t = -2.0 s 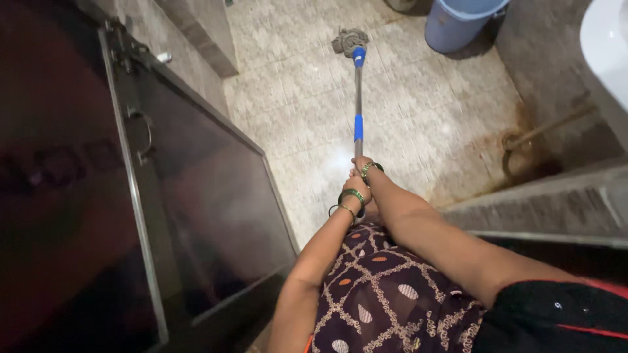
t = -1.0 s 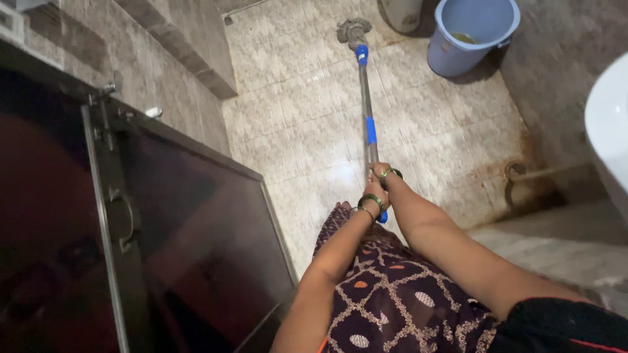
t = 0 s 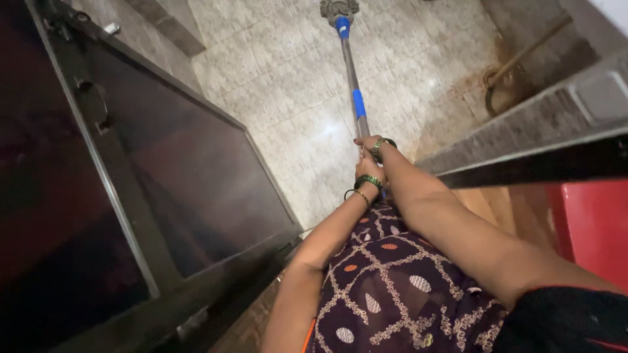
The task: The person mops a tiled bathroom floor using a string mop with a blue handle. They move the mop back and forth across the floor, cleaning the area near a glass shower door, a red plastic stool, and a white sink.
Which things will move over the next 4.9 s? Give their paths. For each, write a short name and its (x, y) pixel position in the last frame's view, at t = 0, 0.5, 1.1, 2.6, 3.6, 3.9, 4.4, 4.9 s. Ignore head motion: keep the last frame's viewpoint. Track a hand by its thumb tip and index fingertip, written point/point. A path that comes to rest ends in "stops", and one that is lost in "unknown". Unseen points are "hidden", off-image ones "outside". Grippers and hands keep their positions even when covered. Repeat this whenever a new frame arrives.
string mop with blue and steel handle: (357, 94) (358, 50) (354, 53) (346, 64) (340, 92) (335, 108) (322, 105) (303, 63)
left hand: (390, 162)/(365, 146) (387, 117)/(360, 103) (376, 127)/(353, 110) (369, 123)/(364, 125) (359, 155)/(353, 146) (358, 175)/(351, 162) (357, 159)/(344, 157) (334, 121)/(322, 116)
right hand: (351, 139)/(358, 147) (353, 96)/(359, 105) (347, 103)/(353, 111) (340, 111)/(349, 117) (333, 144)/(345, 147) (332, 158)/(345, 155) (325, 155)/(335, 157) (306, 116)/(315, 119)

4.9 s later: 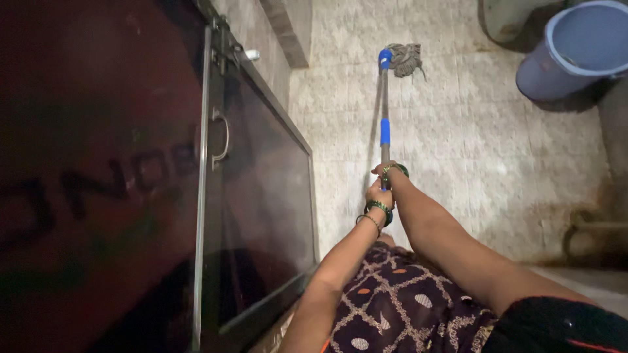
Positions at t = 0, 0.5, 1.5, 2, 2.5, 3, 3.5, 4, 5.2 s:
string mop with blue and steel handle: (385, 123) (378, 121) (386, 159) (384, 118) (386, 98) (376, 129) (377, 145) (373, 118) (354, 92)
left hand: (393, 188)/(383, 177) (388, 188)/(383, 179) (402, 223)/(402, 220) (398, 172)/(398, 172) (401, 157)/(395, 152) (399, 190)/(387, 185) (397, 204)/(389, 200) (385, 179)/(384, 176) (361, 153)/(360, 149)
right hand: (368, 170)/(375, 176) (364, 170)/(373, 175) (377, 198)/(390, 195) (371, 161)/(387, 153) (372, 147)/(386, 141) (367, 176)/(379, 170) (369, 183)/(380, 182) (363, 161)/(377, 156) (342, 144)/(360, 129)

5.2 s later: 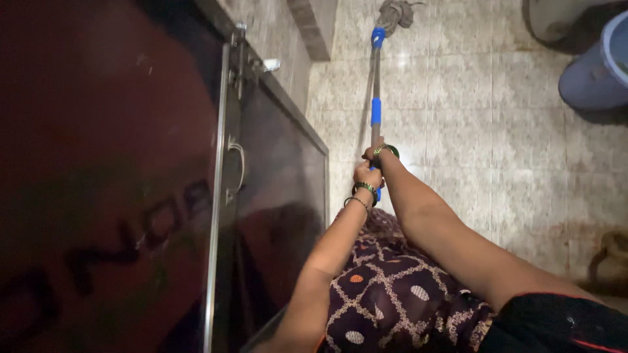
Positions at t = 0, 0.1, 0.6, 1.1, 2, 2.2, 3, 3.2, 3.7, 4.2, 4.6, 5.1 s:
string mop with blue and steel handle: (376, 102) (375, 117) (359, 162) (353, 124) (361, 83) (368, 105) (379, 157) (382, 150) (383, 83) (392, 51) (395, 105) (400, 159)
left hand: (379, 169)/(379, 164) (378, 186)/(379, 182) (380, 232)/(370, 225) (369, 192)/(362, 181) (380, 146)/(370, 137) (382, 181)/(368, 163) (399, 229)/(379, 213) (400, 222)/(378, 205) (400, 149)/(384, 134) (410, 114)/(391, 100) (411, 177)/(388, 158) (410, 234)/(385, 210)
right hand: (359, 155)/(378, 139) (357, 168)/(377, 151) (350, 209)/(368, 196) (345, 170)/(354, 167) (353, 131)/(366, 122) (358, 157)/(373, 146) (367, 204)/(379, 195) (369, 197)/(380, 190) (371, 129)/(378, 127) (378, 96)/(388, 94) (380, 151)/(385, 155) (380, 203)/(384, 207)

